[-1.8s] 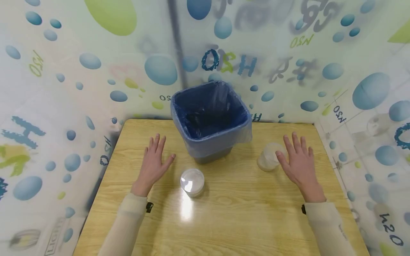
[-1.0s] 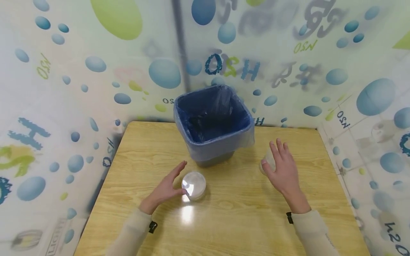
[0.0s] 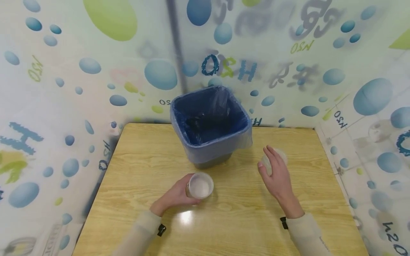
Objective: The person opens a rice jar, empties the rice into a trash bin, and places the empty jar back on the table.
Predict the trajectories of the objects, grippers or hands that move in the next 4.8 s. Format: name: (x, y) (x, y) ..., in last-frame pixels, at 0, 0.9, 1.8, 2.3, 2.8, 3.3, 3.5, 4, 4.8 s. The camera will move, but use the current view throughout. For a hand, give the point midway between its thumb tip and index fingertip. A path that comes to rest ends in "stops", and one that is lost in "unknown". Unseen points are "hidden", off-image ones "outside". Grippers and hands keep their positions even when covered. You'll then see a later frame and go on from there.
clear plastic rice jar: (199, 187) (219, 181) (219, 179) (220, 179) (220, 179) (219, 179) stops
clear round jar lid: (201, 186) (226, 178) (232, 176) (231, 174) stops
left hand: (197, 189) (218, 183) (216, 181) (216, 179) (218, 181) (217, 180) (217, 182) (217, 177) (214, 178)
right hand: (258, 156) (228, 166) (222, 170) (221, 166) (222, 169) (221, 171) (220, 173) (223, 167) (221, 169)

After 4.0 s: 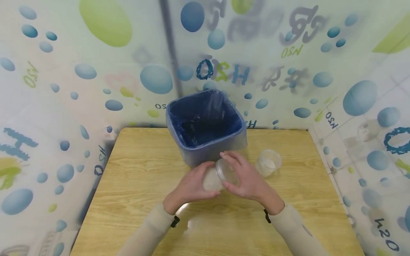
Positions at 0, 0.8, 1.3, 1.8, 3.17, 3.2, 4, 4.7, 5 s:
right hand: (219, 168) (217, 171) (216, 179) (220, 168) (223, 166) (223, 166) (218, 171) stops

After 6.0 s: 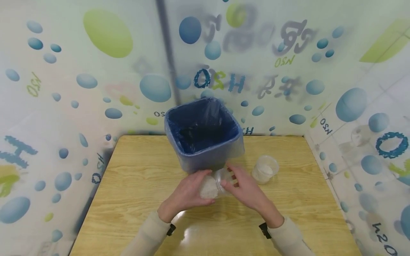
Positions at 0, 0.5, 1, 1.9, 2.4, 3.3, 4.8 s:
clear round jar lid: (224, 181) (223, 181) (221, 182) (223, 182) (222, 183) (221, 182) (232, 172)
right hand: (220, 172) (216, 177) (215, 183) (215, 178) (216, 179) (214, 182) (227, 171)

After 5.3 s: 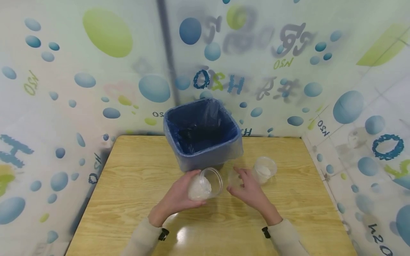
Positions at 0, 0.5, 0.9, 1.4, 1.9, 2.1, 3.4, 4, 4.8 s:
clear plastic rice jar: (204, 185) (205, 185) (203, 183) (190, 177) (178, 155) (174, 145) (169, 137) (169, 136) (170, 130)
clear round jar lid: (234, 180) (231, 194) stops
left hand: (199, 187) (200, 187) (197, 186) (186, 179) (173, 158) (168, 149) (162, 140) (163, 139) (164, 131)
right hand: (227, 178) (222, 192) (221, 192) (224, 186) (227, 183) (229, 182) (236, 131) (231, 123) (231, 134)

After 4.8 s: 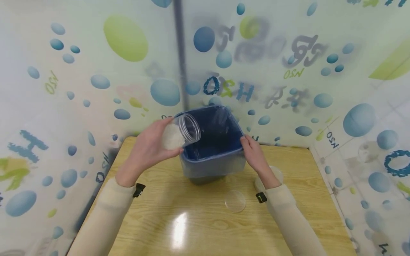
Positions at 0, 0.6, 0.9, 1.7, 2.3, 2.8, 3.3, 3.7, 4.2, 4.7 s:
clear plastic rice jar: (180, 133) (183, 132) (184, 132) (187, 131) (190, 131) (191, 129) (192, 129) stops
left hand: (174, 134) (177, 133) (178, 133) (181, 132) (184, 132) (185, 129) stops
right hand: (239, 140) (239, 140) (239, 140) (240, 142) (247, 143) stops

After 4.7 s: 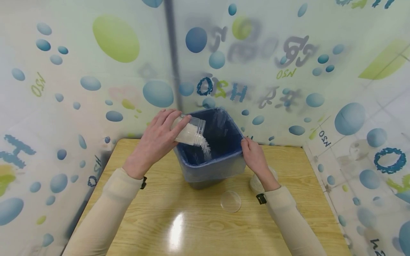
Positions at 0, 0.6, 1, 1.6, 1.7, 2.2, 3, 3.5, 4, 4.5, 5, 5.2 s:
clear plastic rice jar: (189, 130) (191, 131) (192, 131) (194, 135) (194, 135) (194, 135) (192, 135) (194, 135) (197, 137) (198, 135) (202, 135) (200, 130)
left hand: (180, 131) (181, 130) (182, 128) (183, 129) (183, 128) (183, 129) (181, 132) (181, 129) (183, 131) (183, 127) (192, 128) (189, 124)

